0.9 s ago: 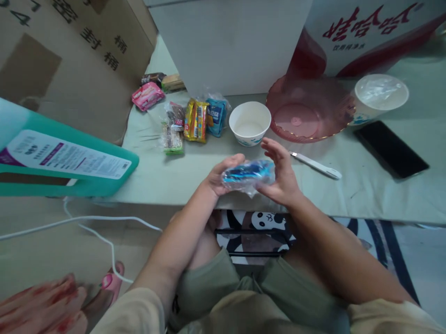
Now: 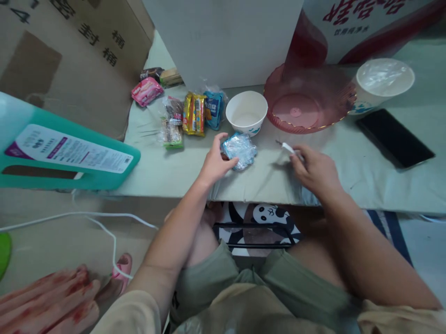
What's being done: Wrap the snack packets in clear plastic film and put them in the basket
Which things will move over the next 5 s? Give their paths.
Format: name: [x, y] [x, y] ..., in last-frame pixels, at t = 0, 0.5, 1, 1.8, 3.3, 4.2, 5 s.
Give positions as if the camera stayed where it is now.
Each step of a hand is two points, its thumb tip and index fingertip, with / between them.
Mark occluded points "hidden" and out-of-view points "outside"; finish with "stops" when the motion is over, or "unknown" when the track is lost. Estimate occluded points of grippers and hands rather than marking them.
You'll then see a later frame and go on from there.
bunch of blue snack packets: [239, 150] [245, 155] [249, 155] [248, 163] [247, 165] [276, 150] [299, 116]
clear plastic film: [240, 152] [246, 158] [250, 155] [247, 160] [244, 182] hidden [242, 177]
white utility knife: [291, 150] [263, 165] [300, 152] [312, 156] stops
left hand: [238, 159]/[229, 137] [244, 166]/[236, 146] [249, 165]/[246, 154] [204, 153]/[204, 147] [224, 171]/[219, 175] unknown
right hand: [290, 157]/[287, 153] [262, 168]/[275, 186] [303, 157]/[305, 155] [289, 168]/[288, 169] [259, 177]/[255, 155] [273, 160]/[265, 138] [268, 212]/[255, 175]

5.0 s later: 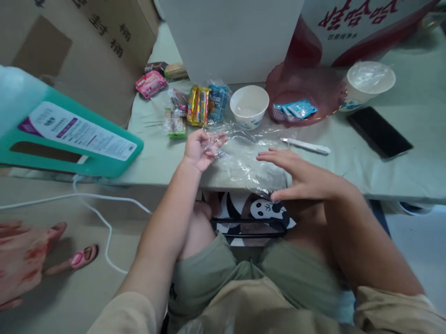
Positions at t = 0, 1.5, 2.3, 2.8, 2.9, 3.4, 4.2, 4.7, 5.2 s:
clear plastic film: [245, 158] [259, 164] [259, 173] [244, 146] [249, 149] [255, 156] [250, 149] [252, 150] [259, 144]
left hand: [210, 136]/[205, 141] [221, 150]/[222, 152] [236, 154]/[240, 138] [218, 128]/[226, 129] [235, 141]/[239, 142] [239, 140]/[240, 143] [241, 147]/[244, 143] [234, 136]/[233, 144] [257, 146]/[253, 138]
right hand: [268, 192]/[255, 159] [304, 165]/[309, 159] [292, 191]/[298, 164] [251, 163]/[254, 161] [254, 156]/[256, 151] [268, 146]/[263, 144] [259, 149]/[265, 144] [276, 141]/[267, 151] [258, 149]/[263, 150]

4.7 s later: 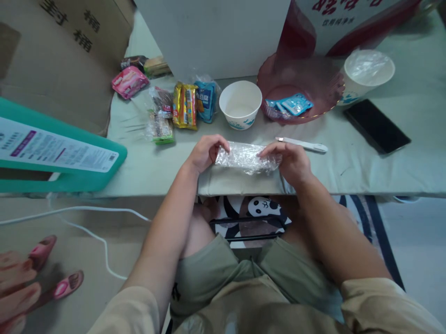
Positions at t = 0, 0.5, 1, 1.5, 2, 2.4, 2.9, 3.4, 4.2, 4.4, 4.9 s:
bunch of blue snack packets: [206, 100] [206, 100] [206, 100] [206, 100] [206, 100] [206, 100] [204, 99] [216, 118] [239, 151] [235, 148] [236, 142]
clear plastic film: [247, 157] [254, 150] [236, 140] [248, 92] [237, 97] [228, 102] stops
clear plastic film: [207, 93] [207, 93] [207, 93] [207, 93] [207, 93] [207, 93] [204, 86] [216, 109] [236, 152] [234, 148] [234, 142]
white utility knife: [302, 145] [302, 145] [302, 145] [302, 145] [302, 145] [302, 145] [302, 145] [302, 145] [302, 145] [299, 144] [266, 152]
left hand: [226, 141]/[225, 149] [251, 151]/[247, 141] [232, 135]/[222, 138] [233, 101]/[239, 95] [251, 126]/[243, 125] [226, 115]/[232, 105] [199, 109]/[208, 91] unknown
right hand: [272, 145]/[262, 155] [253, 155]/[259, 155] [263, 145]/[261, 141] [272, 140]/[267, 137] [270, 142]/[265, 143] [260, 149]/[256, 149] [257, 149]/[254, 151] [257, 150]/[255, 150] [249, 154]/[248, 144] [284, 150]/[280, 141] [268, 158]/[265, 157]

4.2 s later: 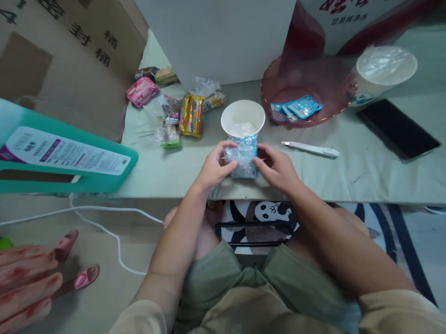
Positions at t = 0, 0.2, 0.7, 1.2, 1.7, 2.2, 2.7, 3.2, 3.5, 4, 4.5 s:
bunch of blue snack packets: [243, 156] [240, 153] [240, 146] [230, 139] [254, 165] [246, 161] [247, 166] [245, 164] [244, 163] [243, 159] [245, 163]
clear plastic film: [240, 157] [239, 153] [239, 146] [229, 139] [254, 167] [245, 161] [246, 163] [248, 160] [245, 157] [257, 157] [246, 156]
white utility knife: [311, 148] [308, 148] [272, 156] [256, 160] [294, 147] [302, 149] stops
left hand: [240, 164]/[236, 147] [237, 159]/[237, 142] [236, 153]/[231, 137] [229, 146]/[212, 134] [246, 160]/[236, 153] [232, 153]/[229, 157] [205, 141]/[200, 141] [215, 146]/[209, 143] [218, 145]/[207, 147] [243, 164]/[233, 160] [230, 155]/[226, 159]
right hand: [253, 159]/[253, 149] [291, 155]/[287, 145] [273, 163]/[270, 161] [259, 166]/[259, 173] [297, 150]/[296, 143] [262, 179]/[258, 178] [282, 161]/[276, 150] [287, 150]/[283, 148] [270, 162]/[264, 160] [243, 181]/[245, 182] [248, 171]/[253, 151]

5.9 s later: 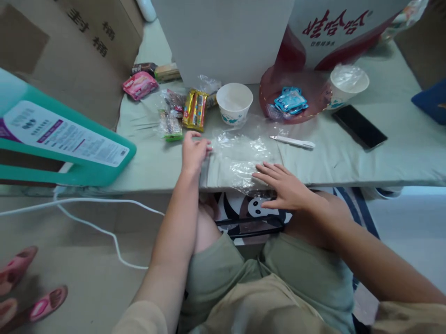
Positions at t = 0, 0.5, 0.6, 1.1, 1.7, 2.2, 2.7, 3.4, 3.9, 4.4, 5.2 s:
clear plastic film: [242, 158] [254, 161] [255, 160] [250, 161] [250, 163] [240, 169] [253, 145] [248, 156] [245, 149] [245, 140] [239, 95]
left hand: [207, 142]/[201, 136] [241, 198]/[245, 174] [238, 199]/[246, 176] [226, 174]/[223, 166] [220, 158]/[215, 148] [229, 170]/[224, 139] [239, 144]/[242, 142] [239, 147]/[228, 127] [232, 137]/[230, 136] [235, 140]/[231, 134] [233, 103]/[240, 96]
right hand: [259, 203]/[250, 176] [283, 174]/[278, 178] [298, 155]/[291, 161] [288, 157]/[285, 167] [280, 177]/[288, 155] [250, 182]/[243, 166] [263, 143]/[260, 146] [258, 149]/[260, 133] [263, 143]/[260, 142] [262, 151]/[266, 150] [268, 133]/[267, 138]

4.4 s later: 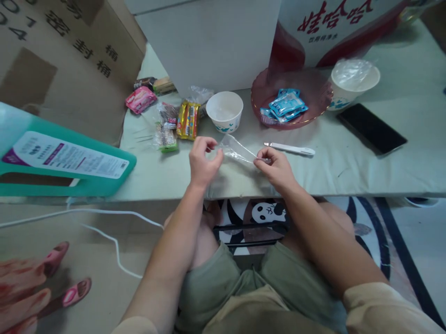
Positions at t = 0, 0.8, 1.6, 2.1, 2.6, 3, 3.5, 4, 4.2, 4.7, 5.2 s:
clear plastic film: [236, 151] [229, 104] [219, 105] stops
black smartphone: [371, 129] [371, 129] [363, 122] [359, 132] [362, 135] [362, 134] [357, 128] [357, 128] [357, 128] [361, 131] [363, 132]
left hand: [224, 152]/[219, 147] [223, 113]/[227, 106] [254, 156]/[252, 165] [249, 157]/[247, 164] [251, 155]/[249, 162] [252, 155]/[250, 162] [252, 151]/[250, 158] [244, 151]/[250, 151] [247, 151]/[252, 151] stops
right hand: [251, 163]/[258, 161] [257, 144]/[258, 148] [348, 136]/[373, 116] [352, 137]/[383, 113] [372, 143]/[378, 129] [364, 143]/[372, 130] [316, 150]/[315, 142] [348, 154]/[348, 146] [397, 151]/[401, 140] [381, 140]/[384, 129] [384, 135]/[391, 127]

